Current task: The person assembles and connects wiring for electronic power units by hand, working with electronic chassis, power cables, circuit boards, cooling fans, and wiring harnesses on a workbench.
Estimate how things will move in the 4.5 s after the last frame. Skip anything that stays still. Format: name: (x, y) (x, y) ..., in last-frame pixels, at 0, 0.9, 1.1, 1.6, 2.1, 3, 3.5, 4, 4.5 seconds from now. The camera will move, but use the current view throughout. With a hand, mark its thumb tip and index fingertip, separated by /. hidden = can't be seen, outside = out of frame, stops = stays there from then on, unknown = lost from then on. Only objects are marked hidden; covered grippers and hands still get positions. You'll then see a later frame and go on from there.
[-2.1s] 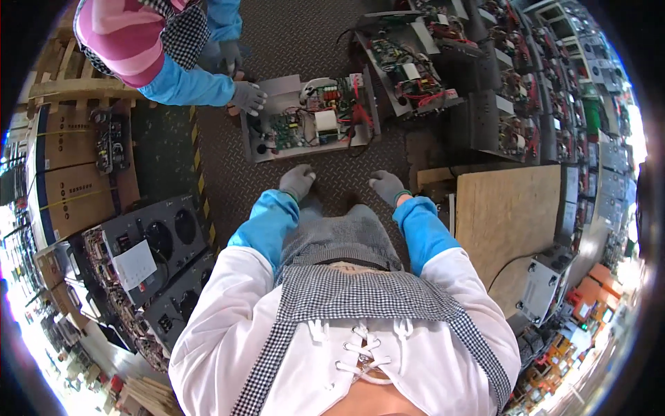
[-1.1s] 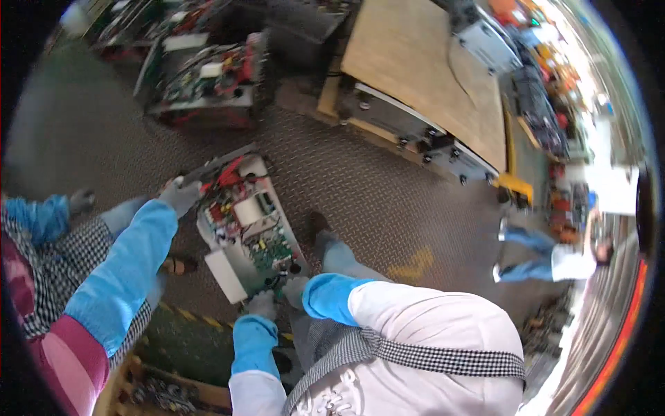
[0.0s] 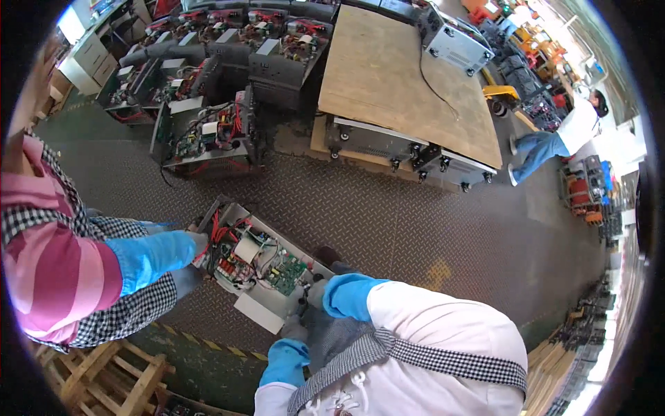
open gray metal power unit chassis: (260, 265) (378, 265) (450, 250) (532, 205) (540, 217) (488, 202) (513, 198) (483, 184) (456, 190)
long black power cable: (428, 81) (428, 81) (428, 81) (428, 81) (428, 81) (428, 81) (428, 81) (428, 81) (344, 112)
left hand: (300, 319)/(295, 312) (421, 323)/(411, 321) (480, 315)/(471, 314) (538, 260)/(533, 253) (542, 254)/(535, 244) (502, 225)/(499, 216) (512, 252)/(505, 247) (516, 242)/(514, 246) (526, 244)/(525, 243)
right hand: (315, 300)/(319, 301) (425, 281)/(418, 281) (485, 267)/(480, 268) (539, 214)/(536, 214) (546, 207)/(540, 207) (512, 188)/(509, 185) (536, 192)/(537, 183) (449, 161)/(445, 164) (366, 151)/(350, 153)

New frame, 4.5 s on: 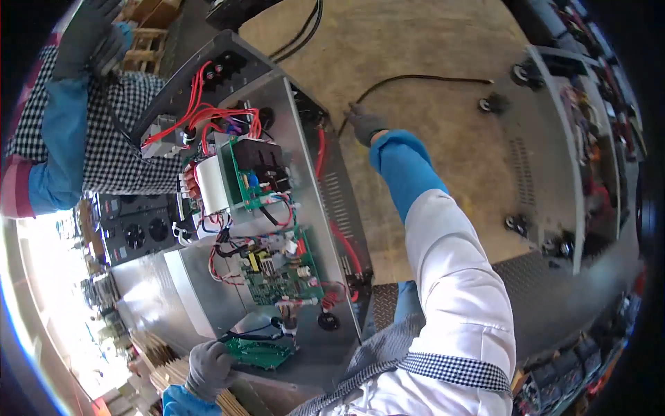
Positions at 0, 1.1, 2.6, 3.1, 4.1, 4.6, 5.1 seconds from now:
open gray metal power unit chassis: (265, 218) (269, 210) (406, 297) (391, 283) (337, 234) (449, 172) (439, 176)
left hand: (238, 368)/(229, 360) (256, 356)/(249, 347) outside/(393, 387) outside/(349, 402) (261, 399)/(231, 377) (317, 283)/(316, 281) (306, 286)/(315, 280)
right hand: (360, 125)/(347, 111) (390, 263)/(383, 265) (480, 316)/(465, 299) (460, 325)/(450, 316) (445, 325)/(437, 314) (488, 291)/(481, 282) (449, 299)/(449, 294)

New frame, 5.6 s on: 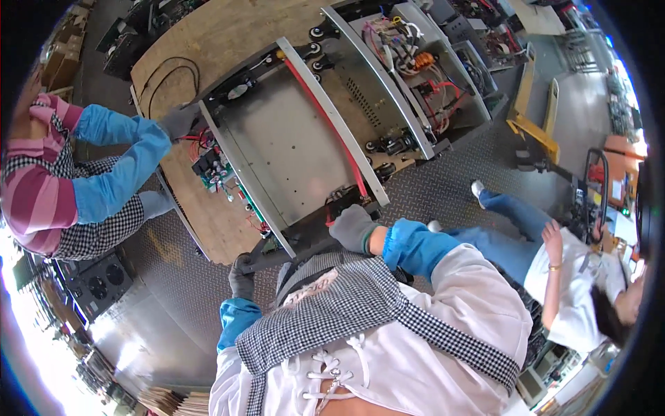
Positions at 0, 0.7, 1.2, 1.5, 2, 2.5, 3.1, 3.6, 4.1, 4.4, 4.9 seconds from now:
open gray metal power unit chassis: (286, 151) (283, 162) (293, 154) (288, 158) (287, 185) (266, 204) stops
left hand: (244, 264)/(246, 257) (250, 263)/(249, 255) (243, 259)/(241, 248) (240, 262)/(230, 247) (241, 268)/(232, 248) (220, 298)/(219, 297) (183, 302)/(183, 298) (154, 297)/(154, 298) (152, 273)/(154, 270) (158, 258)/(159, 256) (148, 242)/(147, 236)
right hand: (342, 235)/(345, 234) (344, 232)/(346, 231) (339, 235)/(336, 233) (312, 254)/(307, 248) (288, 272)/(289, 261) (249, 302)/(250, 296) (224, 292)/(228, 287) (207, 284)/(212, 280) (198, 243)/(202, 240) (221, 253)/(225, 248) (191, 242)/(197, 236)

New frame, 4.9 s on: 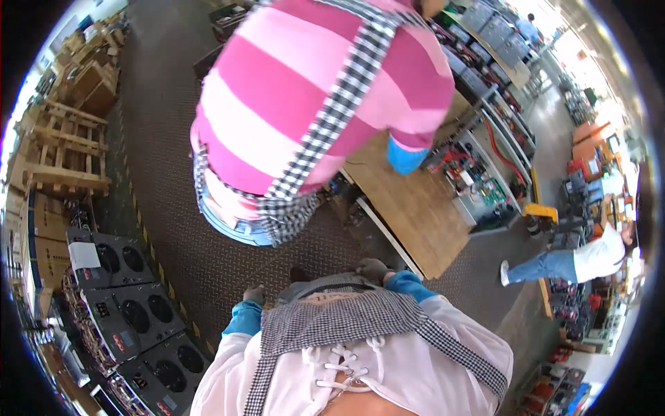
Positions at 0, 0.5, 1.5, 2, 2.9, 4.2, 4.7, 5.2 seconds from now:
open gray metal power unit chassis: hidden (219, 80) (219, 80) (219, 80) (219, 80) (219, 80) (271, 73) (265, 74)
left hand: (268, 287)/(263, 282) (253, 282)/(250, 282) (278, 270)/(274, 267) (278, 282)/(273, 279) (220, 296)/(220, 297) (271, 186)/(268, 186) (284, 93)/(278, 86) (282, 93)/(272, 90)
right hand: (360, 273)/(363, 269) (347, 267)/(346, 262) (364, 275)/(365, 273) (361, 265)/(361, 264) (294, 266)/(297, 262) (326, 196)/(329, 196) (328, 189)/(329, 194) (295, 170)/(297, 176)

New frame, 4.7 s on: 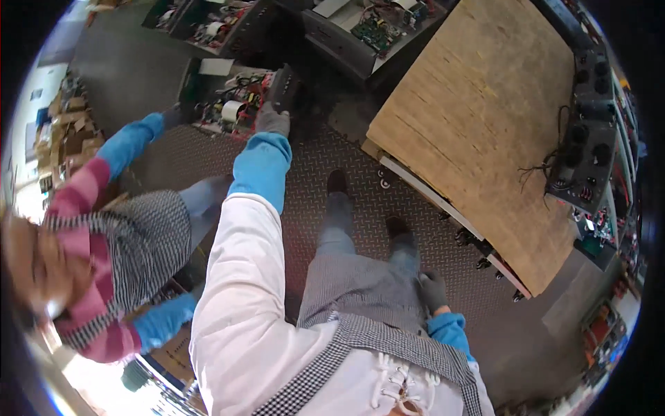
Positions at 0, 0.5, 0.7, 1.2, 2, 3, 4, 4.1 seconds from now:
open gray metal power unit chassis: (235, 99) (226, 95) (226, 100) (235, 145) (254, 219) (342, 340) (521, 408) (525, 412)
black power cord with gray tip: hidden hidden hidden (297, 170) (300, 213) (378, 353) (527, 394) (530, 394)
left hand: (278, 116)/(261, 107) (273, 108)/(255, 107) (280, 116)/(269, 111) (271, 171)/(270, 169) (298, 258)/(297, 252) (371, 381)/(369, 375) (516, 412)/(522, 402) (520, 411)/(527, 400)
right hand: (418, 275)/(419, 271) (370, 267)/(373, 264) (363, 265)/(366, 262) (377, 254)/(380, 251) (295, 248)/(293, 242) (385, 374)/(382, 368) (533, 399)/(531, 397) (537, 400)/(534, 398)

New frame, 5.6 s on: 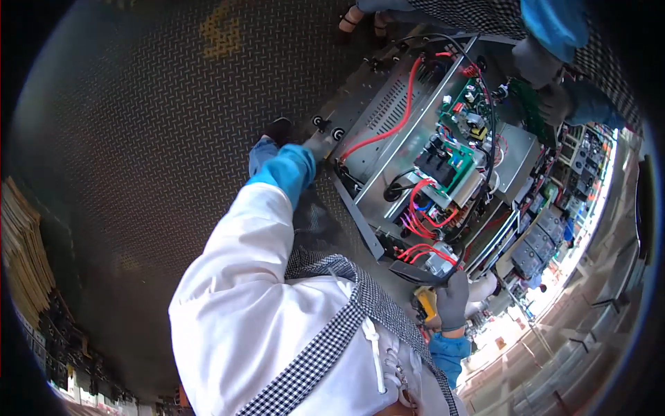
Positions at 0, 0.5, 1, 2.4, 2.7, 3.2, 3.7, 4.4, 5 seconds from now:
open gray metal power unit chassis: (436, 161) (424, 159) (422, 158) (409, 159) (423, 173) (410, 167) (426, 177) (427, 157) (438, 173)
black power cord with gray tip: (490, 135) (439, 198) (385, 254) (397, 247) (397, 253) (434, 268) (489, 288) (485, 206) (466, 157)
left hand: (335, 140)/(322, 145) (331, 156)/(333, 152) (311, 138)/(312, 130) (316, 182)/(292, 157) (321, 179)/(280, 148) (329, 184)/(280, 152) (349, 170)/(310, 126) (333, 156)/(313, 117) (331, 152)/(310, 115)
right hand: (441, 289)/(446, 275) (442, 286)/(447, 275) (418, 276)/(425, 270) (408, 232)/(407, 230) (418, 256)/(431, 240) (443, 272)/(440, 268) (509, 306)/(510, 296) (485, 225)/(495, 215) (476, 192)/(478, 186)

